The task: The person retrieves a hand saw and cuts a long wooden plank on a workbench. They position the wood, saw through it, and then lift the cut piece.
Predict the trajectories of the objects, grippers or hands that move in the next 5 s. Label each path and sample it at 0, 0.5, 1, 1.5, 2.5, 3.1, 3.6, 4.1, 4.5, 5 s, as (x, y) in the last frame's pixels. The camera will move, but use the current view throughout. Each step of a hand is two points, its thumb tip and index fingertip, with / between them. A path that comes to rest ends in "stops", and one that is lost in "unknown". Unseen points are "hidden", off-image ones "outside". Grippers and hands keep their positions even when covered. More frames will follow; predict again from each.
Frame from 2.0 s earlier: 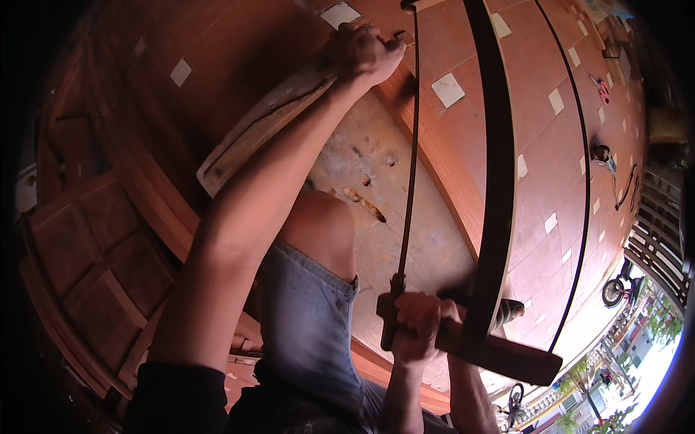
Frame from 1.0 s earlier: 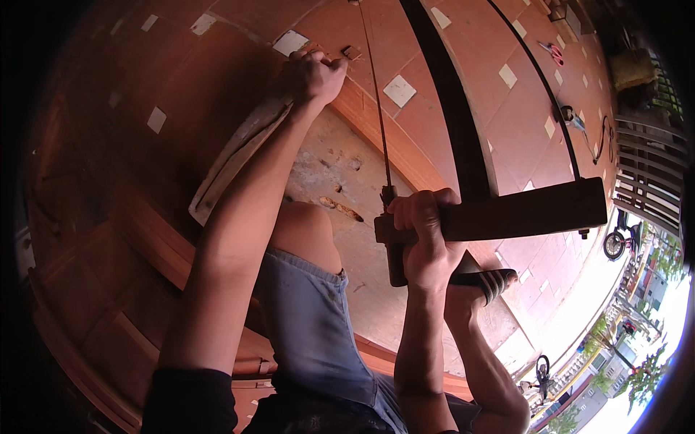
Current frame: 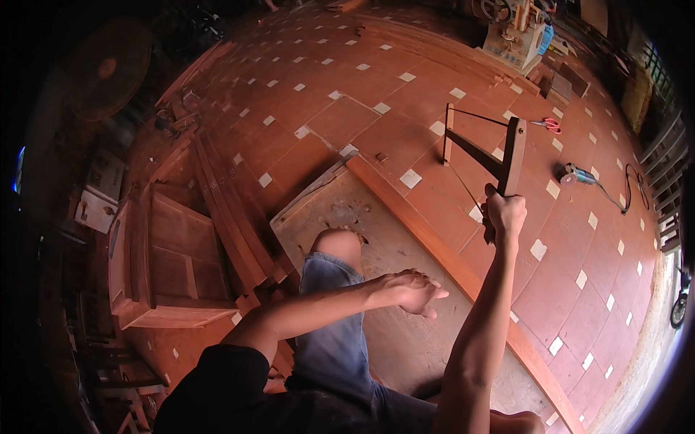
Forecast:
wooden frame bow saw: (480, 155) (483, 158) (489, 169) (470, 179) (468, 165) (497, 173) (499, 184) (504, 186) (498, 175) (491, 175)
left hand: (428, 316)/(440, 291) (317, 282)/(310, 271) (326, 277)/(317, 268) (392, 230)/(388, 197) (408, 241)/(407, 201) (401, 238)/(401, 198) (397, 237)/(398, 196) (398, 232)/(400, 195) (394, 235)/(398, 200) (391, 234)/(394, 201)
right hand: (490, 188)/(491, 205) (473, 193)/(475, 206) (479, 205)/(480, 217) (477, 225)/(481, 239) (472, 208)/(477, 226) (492, 209)/(490, 225) (485, 211)/(480, 225) (494, 215)/(488, 224) (486, 212)/(485, 225) (482, 215)/(480, 230)

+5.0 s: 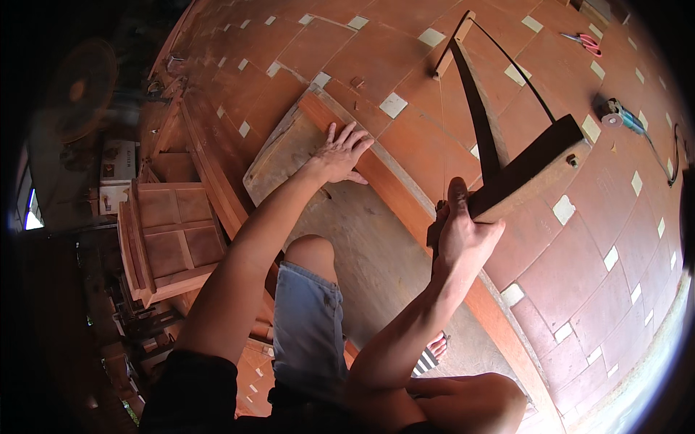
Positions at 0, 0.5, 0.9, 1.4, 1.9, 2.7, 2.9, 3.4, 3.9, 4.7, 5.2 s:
wooden frame bow saw: (479, 114) (422, 144) (400, 169) (398, 177) (397, 178) (402, 181) (398, 159) (399, 148) (389, 127) (340, 141) (251, 187)
left hand: (364, 182)/(368, 138) (379, 176)/(385, 143) (380, 174)/(386, 146) (380, 173)/(386, 143) (380, 172)/(386, 143) (380, 171)/(385, 144) (379, 171)/(384, 145) (380, 169)/(385, 143) (368, 117)/(319, 113) (322, 122)/(317, 127) (246, 161)/(273, 160)
right hand: (458, 183)/(452, 207) (407, 233)/(408, 254) (369, 276)/(367, 294) (366, 283)/(365, 303) (360, 287)/(361, 305) (360, 290)/(365, 308) (374, 256)/(374, 276) (380, 241)/(380, 259) (380, 231)/(381, 250) (339, 280)/(347, 287) (313, 293)/(314, 277)

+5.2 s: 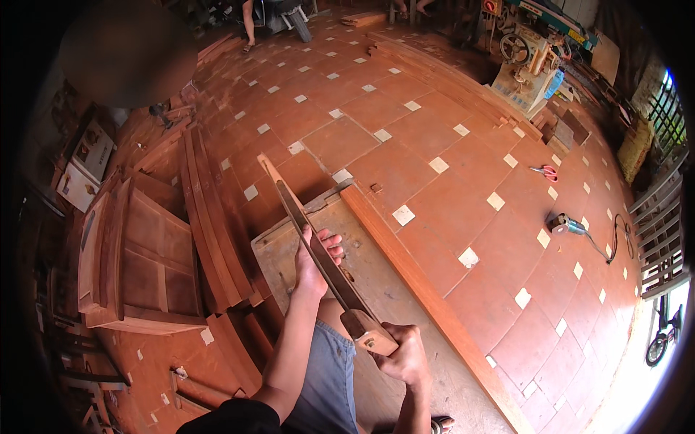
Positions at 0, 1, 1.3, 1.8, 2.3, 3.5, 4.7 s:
wooden frame bow saw: (317, 250) (318, 253) (309, 252) (310, 252) (393, 247) (445, 273) (441, 247)
left hand: (307, 225)/(328, 233) (296, 225)/(303, 232) (290, 223)/(299, 230) (293, 217)/(303, 228) (348, 210)/(356, 228) (392, 265)/(405, 245) (386, 211)/(353, 206)
right hand: (375, 349)/(375, 336) (378, 329)/(390, 318) (367, 326)/(375, 319) (350, 335)/(356, 334) (383, 347)/(387, 351) (412, 349)/(410, 363) (423, 305)/(420, 321)

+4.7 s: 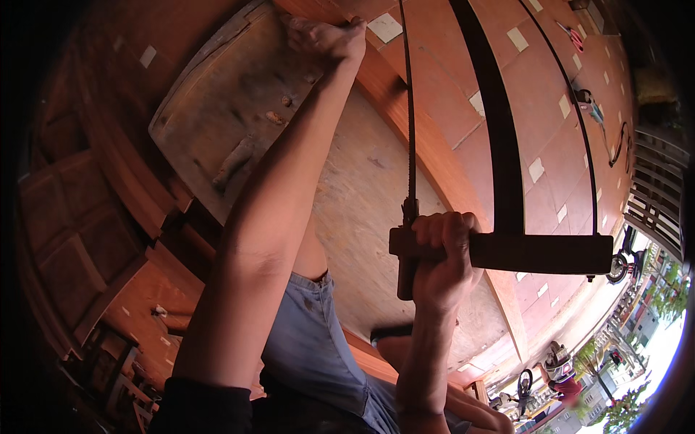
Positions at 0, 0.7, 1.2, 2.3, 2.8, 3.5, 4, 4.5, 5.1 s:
wooden frame bow saw: (497, 103) (493, 128) (493, 111) (489, 133) (500, 162) (501, 187) (489, 133) (492, 100) (484, 99)
right hand: (458, 219)/(450, 245) (451, 257)/(441, 277) (449, 216)/(441, 239) (444, 267)/(433, 284) (455, 336)/(436, 344) (444, 361)/(428, 368) (450, 255)/(438, 271) (454, 174)/(445, 196) (452, 186)/(440, 212)

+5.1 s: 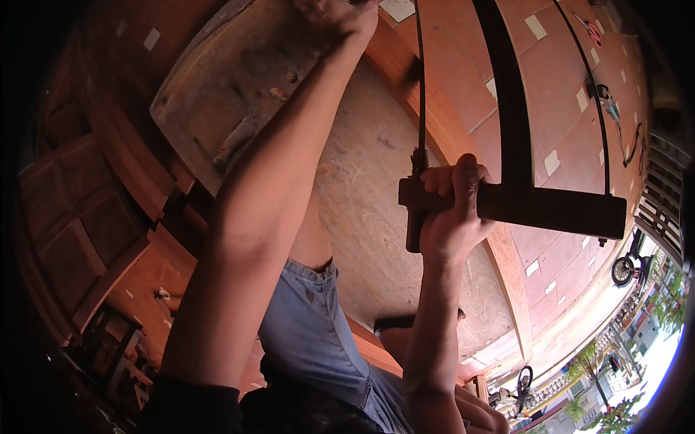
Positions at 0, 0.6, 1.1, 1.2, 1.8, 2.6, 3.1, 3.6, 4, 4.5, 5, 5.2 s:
wooden frame bow saw: (509, 81) (513, 99) (666, 187) (659, 177) (670, 167) (663, 158) (670, 156) (650, 153) (646, 133) (637, 149) (651, 112) (637, 73)
long reddish wooden plank: (453, 146) (453, 146) (453, 146) (453, 146) (453, 146) (453, 146) (453, 146) (453, 146) (453, 146) (520, 269) (529, 306) (528, 308)
left hand: outside outside outside/(324, 4) outside/(323, 4) (298, 69)/(265, 57) (260, 284)/(230, 263) (369, 200)/(342, 150) (458, 213)/(491, 183) (473, 244)/(495, 221) (473, 238)/(494, 220) (489, 271)/(506, 262) (489, 273)/(506, 265)
right hand: (470, 174)/(455, 201) (465, 192)/(451, 217) (631, 223)/(622, 250) (634, 231)/(629, 255) (655, 168)/(643, 167) (647, 176)/(637, 161) (642, 186)/(627, 159) (619, 203)/(612, 178) (633, 193)/(627, 197) (621, 202)/(617, 196) (609, 154)/(615, 147) (610, 117)/(609, 108)

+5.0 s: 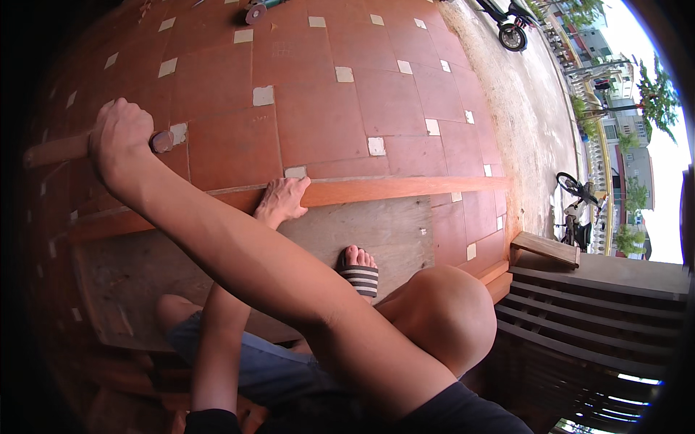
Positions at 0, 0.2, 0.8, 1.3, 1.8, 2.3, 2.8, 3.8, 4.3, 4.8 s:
wooden frame bow saw: (71, 150) (69, 146) (86, 154) (137, 140) (167, 168) (182, 183) (182, 188) (185, 189) (188, 191) (192, 190)
long reddish wooden plank: (309, 194) (309, 198) (302, 196) (221, 206) (221, 214) stops
left hand: (305, 208)/(303, 187) (305, 210)/(304, 189) (167, 231)/(150, 192) (178, 224)/(164, 197) stops
right hand: (112, 150)/(115, 135) (103, 141)/(107, 129) (123, 153)/(130, 148) (175, 174)/(194, 183) (224, 245)/(237, 257) (240, 268)/(257, 281) (236, 272)/(256, 287) (238, 274)/(258, 284) (239, 274)/(258, 283) (245, 278)/(262, 288)

